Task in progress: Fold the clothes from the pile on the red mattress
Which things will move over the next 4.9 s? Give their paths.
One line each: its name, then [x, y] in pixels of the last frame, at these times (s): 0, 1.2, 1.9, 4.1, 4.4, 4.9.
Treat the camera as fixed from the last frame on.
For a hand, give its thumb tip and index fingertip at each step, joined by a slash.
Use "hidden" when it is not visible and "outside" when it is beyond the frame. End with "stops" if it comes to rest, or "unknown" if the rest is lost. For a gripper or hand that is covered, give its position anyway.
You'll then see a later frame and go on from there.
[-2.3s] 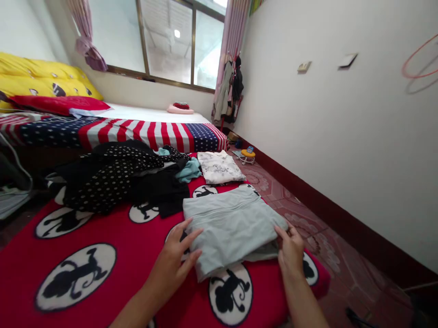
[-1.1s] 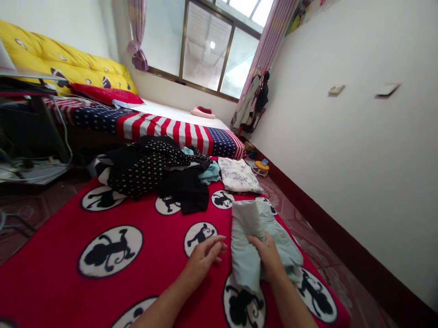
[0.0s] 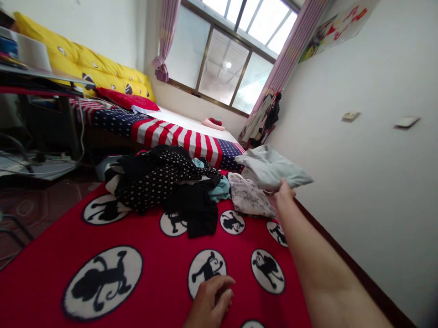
black dress with polka-dot sleeves: [155, 176] [155, 176] [174, 176] [197, 268] [186, 303] [187, 303]
left hand: [231, 293]/[237, 287] [190, 211]/[199, 204] [174, 178]/[180, 168] [183, 249]/[189, 227] outside/[168, 305] outside/[176, 307]

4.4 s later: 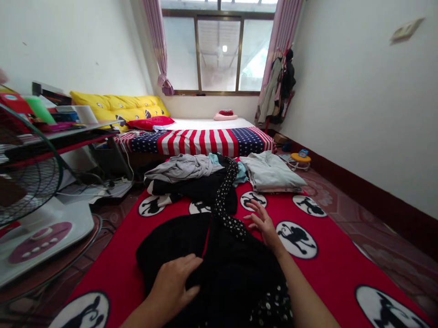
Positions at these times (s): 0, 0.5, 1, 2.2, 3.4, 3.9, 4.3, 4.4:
black dress with polka-dot sleeves: [219, 264] [219, 263] [221, 268] [229, 279] [206, 228] [205, 225] stops
left hand: [192, 283]/[205, 264] [195, 287]/[210, 265] [208, 274]/[215, 256] [209, 269]/[213, 255] [183, 236]/[186, 232] [175, 283]/[184, 257] [155, 257]/[158, 248] [151, 258]/[150, 253]
right hand: [251, 213]/[251, 200] [230, 224]/[223, 225] [259, 227]/[258, 225] [241, 227]/[242, 211] [245, 285]/[234, 263] outside/[216, 325] [334, 238]/[351, 229] [309, 249]/[314, 233]

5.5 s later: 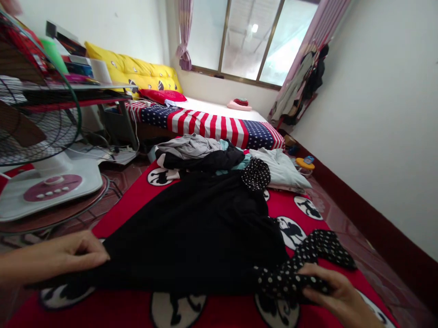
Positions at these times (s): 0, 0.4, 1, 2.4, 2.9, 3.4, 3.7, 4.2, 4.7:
black dress with polka-dot sleeves: [202, 232] [205, 244] [200, 241] [206, 238] [205, 242] [205, 236] [205, 239] [204, 236] [203, 230]
right hand: [305, 290]/[302, 275] [291, 274]/[283, 267] [257, 225]/[257, 226] [246, 211]/[245, 204] [246, 211]/[244, 205] [245, 211]/[243, 206] [246, 211]/[243, 207] [248, 188]/[250, 183] [244, 186]/[254, 173]

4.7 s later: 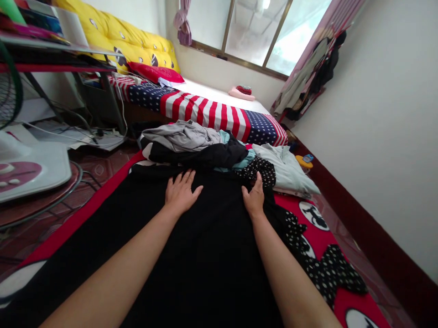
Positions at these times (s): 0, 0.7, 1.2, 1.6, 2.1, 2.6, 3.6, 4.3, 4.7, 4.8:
black dress with polka-dot sleeves: [195, 241] [190, 268] [190, 268] [190, 268] [190, 268] [190, 268] [190, 268] [190, 268] [176, 266] [174, 264]
left hand: [201, 186]/[196, 171] [202, 197]/[205, 187] [203, 197]/[204, 184] [202, 198]/[204, 184] [203, 198]/[205, 184] [184, 203]/[185, 186] [216, 233]/[221, 214] unknown
right hand: [245, 188]/[258, 173] [240, 226]/[241, 213] [209, 278]/[210, 277] [262, 230]/[273, 214] [249, 211]/[249, 198] [221, 215]/[222, 201] [225, 216]/[223, 205] outside/[314, 318] outside/[355, 326] [354, 327]/[353, 315]

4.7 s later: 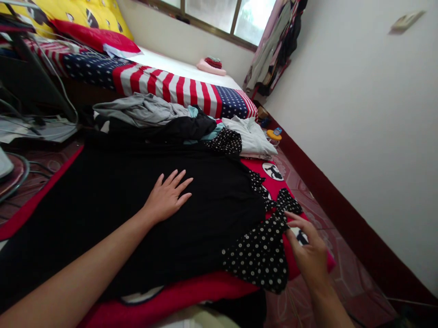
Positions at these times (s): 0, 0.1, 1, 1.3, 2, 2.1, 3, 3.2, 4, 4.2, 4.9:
black dress with polka-dot sleeves: [156, 223] [155, 223] [167, 215] [161, 202] [163, 192] [163, 192] [157, 187] [156, 185] [171, 186] [171, 188] [153, 188]
left hand: [190, 194]/[192, 179] [190, 195]/[192, 180] [92, 310]/[120, 296] unknown
right hand: [288, 230]/[287, 226] [286, 226]/[286, 221] [288, 233]/[283, 224] [281, 190]/[278, 180] [256, 207]/[262, 215] [252, 216]/[259, 222] [244, 206]/[244, 200] [254, 208]/[252, 203] [263, 212]/[268, 220] [267, 215]/[265, 212] [237, 204]/[239, 205]

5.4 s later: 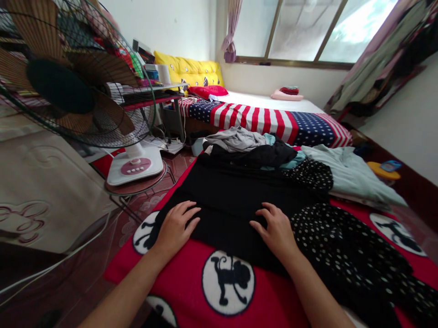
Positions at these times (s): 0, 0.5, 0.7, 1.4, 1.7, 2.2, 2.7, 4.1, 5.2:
black dress with polka-dot sleeves: [246, 205] [246, 205] [244, 209] [246, 211] [247, 211] [248, 211] [243, 207] [250, 218] [247, 216]
left hand: [198, 218]/[201, 210] [197, 214]/[199, 200] [190, 207]/[190, 193] [185, 197]/[185, 197] [187, 194]/[185, 194] [249, 214]/[250, 213] [281, 215]/[280, 217] [224, 191]/[221, 184] [208, 174]/[206, 170]
right hand: [255, 218]/[257, 215] [251, 217]/[253, 218] [252, 218]/[252, 218] [255, 216]/[255, 219] [256, 216]/[254, 215] [260, 215]/[254, 214] [283, 215]/[283, 205] [320, 242]/[322, 222] [327, 241]/[323, 237]

